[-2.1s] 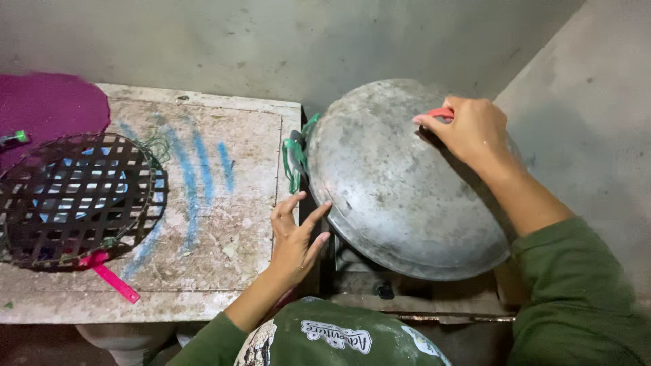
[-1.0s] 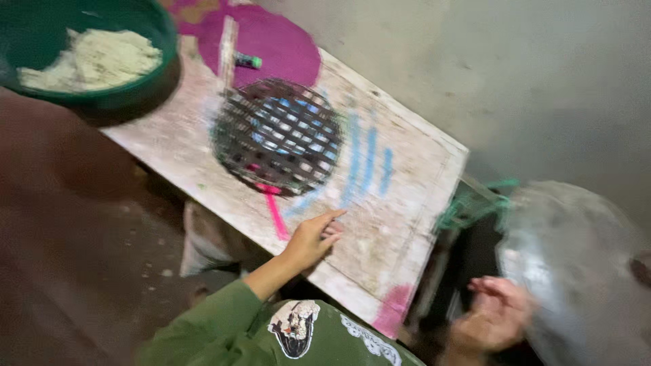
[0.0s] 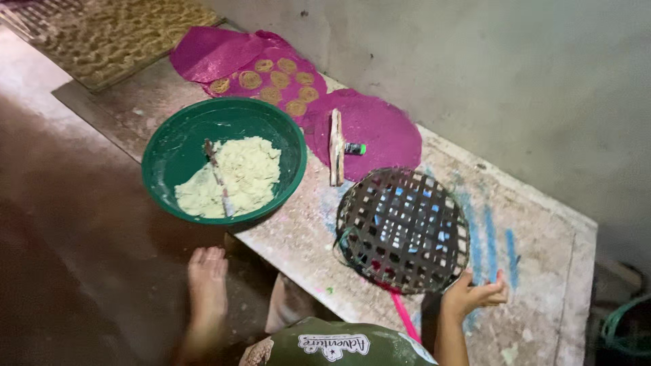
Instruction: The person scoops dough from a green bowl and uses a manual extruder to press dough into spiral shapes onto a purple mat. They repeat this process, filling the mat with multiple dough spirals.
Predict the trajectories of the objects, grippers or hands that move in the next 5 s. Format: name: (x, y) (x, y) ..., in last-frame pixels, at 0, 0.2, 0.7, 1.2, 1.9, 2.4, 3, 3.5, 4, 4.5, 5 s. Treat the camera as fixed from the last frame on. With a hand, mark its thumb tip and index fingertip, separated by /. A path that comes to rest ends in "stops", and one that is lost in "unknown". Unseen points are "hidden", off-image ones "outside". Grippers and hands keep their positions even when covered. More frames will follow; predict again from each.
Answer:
wooden hand dough extruder: (338, 147) (338, 147) (331, 143) (425, 234) (464, 299) (385, 219) (292, 257) (212, 172) (217, 157) (183, 135) (190, 156)
left hand: (215, 256)/(207, 245) (159, 224)/(163, 231) (198, 172)/(201, 152) (337, 125)/(325, 108) (334, 124)/(322, 107) (348, 225)/(387, 208) (259, 227)/(262, 237) (213, 201)/(223, 205) (217, 193)/(226, 195) (189, 170)/(197, 159) (206, 183)/(196, 143)
right hand: (470, 268)/(494, 268) (419, 222)/(437, 208) (322, 163)/(342, 153) (397, 263)/(418, 260) (431, 313)/(449, 315) (386, 257)/(386, 247) (318, 252)/(319, 250) (253, 145)/(232, 117) (232, 158)/(235, 140) (253, 169)/(249, 159) (211, 138)/(215, 116)

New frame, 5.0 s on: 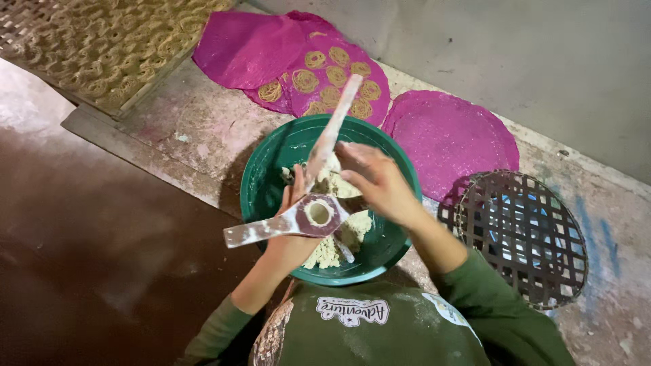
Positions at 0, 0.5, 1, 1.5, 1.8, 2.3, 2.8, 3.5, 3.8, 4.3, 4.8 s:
wooden hand dough extruder: (317, 198) (321, 188) (273, 180) (258, 187) (251, 192) (248, 193) (245, 192) (245, 200) (249, 191) (253, 182) (250, 180)
wooden dough spatula: (342, 247) (342, 247) (342, 247) (345, 182) (330, 224) (337, 226) (337, 226) (337, 226) (337, 226) (378, 182) (329, 227)
left hand: (336, 225)/(323, 182) (337, 211)/(299, 165) (294, 196)/(252, 166) (281, 196)/(238, 172) (276, 203)/(248, 181) (274, 207)/(251, 186) (270, 210)/(264, 200) (271, 212)/(262, 198) (273, 209)/(259, 191) (275, 200)/(247, 176) (274, 196)/(256, 175)
right hand: (346, 177)/(345, 150) (348, 165)/(353, 153) (366, 189)/(355, 187) (384, 199)/(372, 191) (353, 248)/(356, 241) (323, 160)/(323, 171) (297, 217)/(290, 190) (302, 240)/(283, 211) (289, 214)/(276, 195) (367, 209)/(354, 208) (343, 241)/(337, 234)

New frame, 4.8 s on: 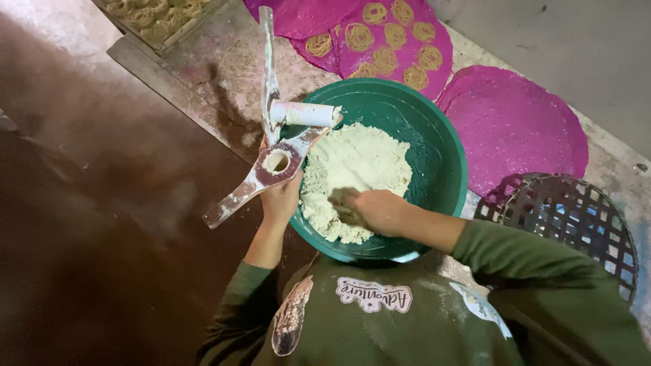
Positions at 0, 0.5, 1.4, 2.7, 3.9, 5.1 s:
wooden hand dough extruder: (276, 144) (325, 172) (311, 137) (347, 167) (334, 157) (297, 109)
wooden dough spatula: (351, 208) (395, 177) (380, 139) (417, 170) (434, 165) (345, 170)
left hand: (298, 165)/(283, 140) (337, 181)/(325, 151) (325, 158)/(310, 119) (356, 189)/(349, 141) (330, 170)/(327, 134) (307, 132)/(300, 109)
right hand: (364, 221)/(358, 212) (401, 178)/(398, 194) (419, 171)/(395, 148) (381, 188)/(379, 178) (419, 188)/(410, 173) (366, 186)/(349, 162)

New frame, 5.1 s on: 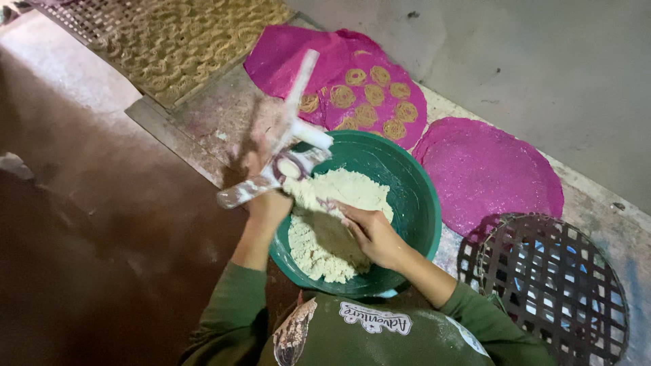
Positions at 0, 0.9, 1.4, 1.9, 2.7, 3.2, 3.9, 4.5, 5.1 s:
wooden hand dough extruder: (288, 155) (220, 227) (329, 235) (474, 268) outside (636, 356) (626, 344) (605, 332) (611, 329)
wooden dough spatula: (328, 205) (365, 243) stops
round purple mesh mat: (488, 175) (496, 182) (600, 208) (590, 315) (598, 305) stops
left hand: (296, 173)/(290, 154) (249, 265)/(249, 261) (343, 266)/(334, 249) (470, 316)/(469, 293) outside outside (568, 270)/(592, 261) (544, 241)/(561, 247) (547, 258)/(562, 265)
right hand: (345, 219)/(329, 197) (472, 173)/(469, 173) outside/(630, 261) outside outside outside outside outside outside

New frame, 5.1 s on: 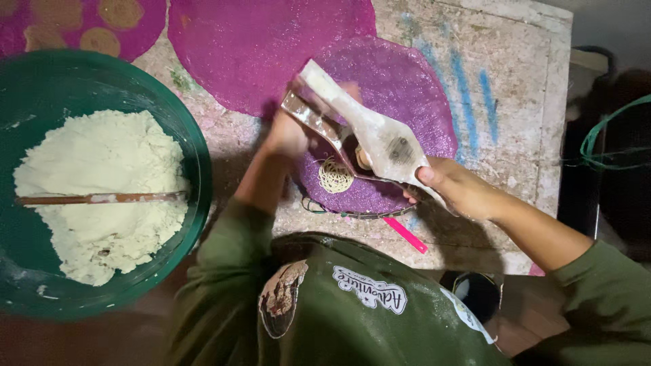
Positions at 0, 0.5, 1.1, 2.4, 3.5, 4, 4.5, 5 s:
wooden hand dough extruder: (384, 145) (407, 132) (343, 103) (358, 78) (362, 48) (359, 36) (364, 27) (394, 51)
left hand: (309, 98)/(329, 96) (309, 148)/(310, 118) (240, 34)/(253, 44) (297, 90)/(296, 82) outside outside (296, 30)/(309, 39) outside
right hand: (423, 170)/(404, 188) (444, 165)/(410, 176) (381, 121)/(380, 155) (390, 101)/(383, 118) (394, 58)/(400, 94) (397, 49)/(400, 78) (394, 51)/(392, 69) (429, 66)/(419, 106)

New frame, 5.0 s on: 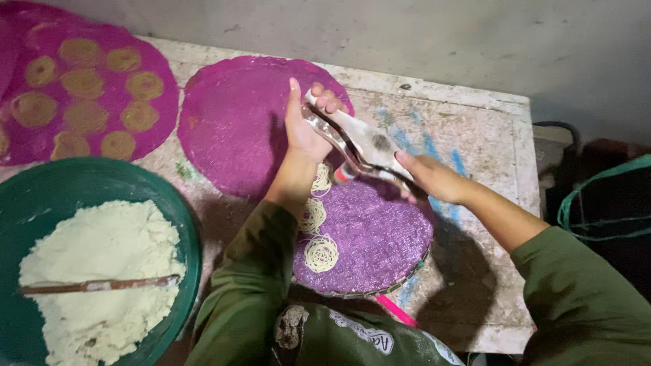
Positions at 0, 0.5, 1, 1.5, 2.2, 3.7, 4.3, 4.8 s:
wooden hand dough extruder: (368, 145) (373, 131) (377, 125) (381, 119) (363, 179) (395, 182) outside (79, 358)
left hand: (288, 77)/(314, 91) (300, 76)/(315, 94) (306, 71)/(322, 86) (329, 102)/(346, 120) (283, 125)/(307, 142) (366, 210)/(356, 187) outside outside
right hand: (400, 155)/(397, 186) (399, 142)/(406, 162) (403, 137)/(409, 154) (406, 137)/(410, 153) (391, 189)/(394, 202) (414, 223)/(418, 210) outside (170, 269)/(151, 258)

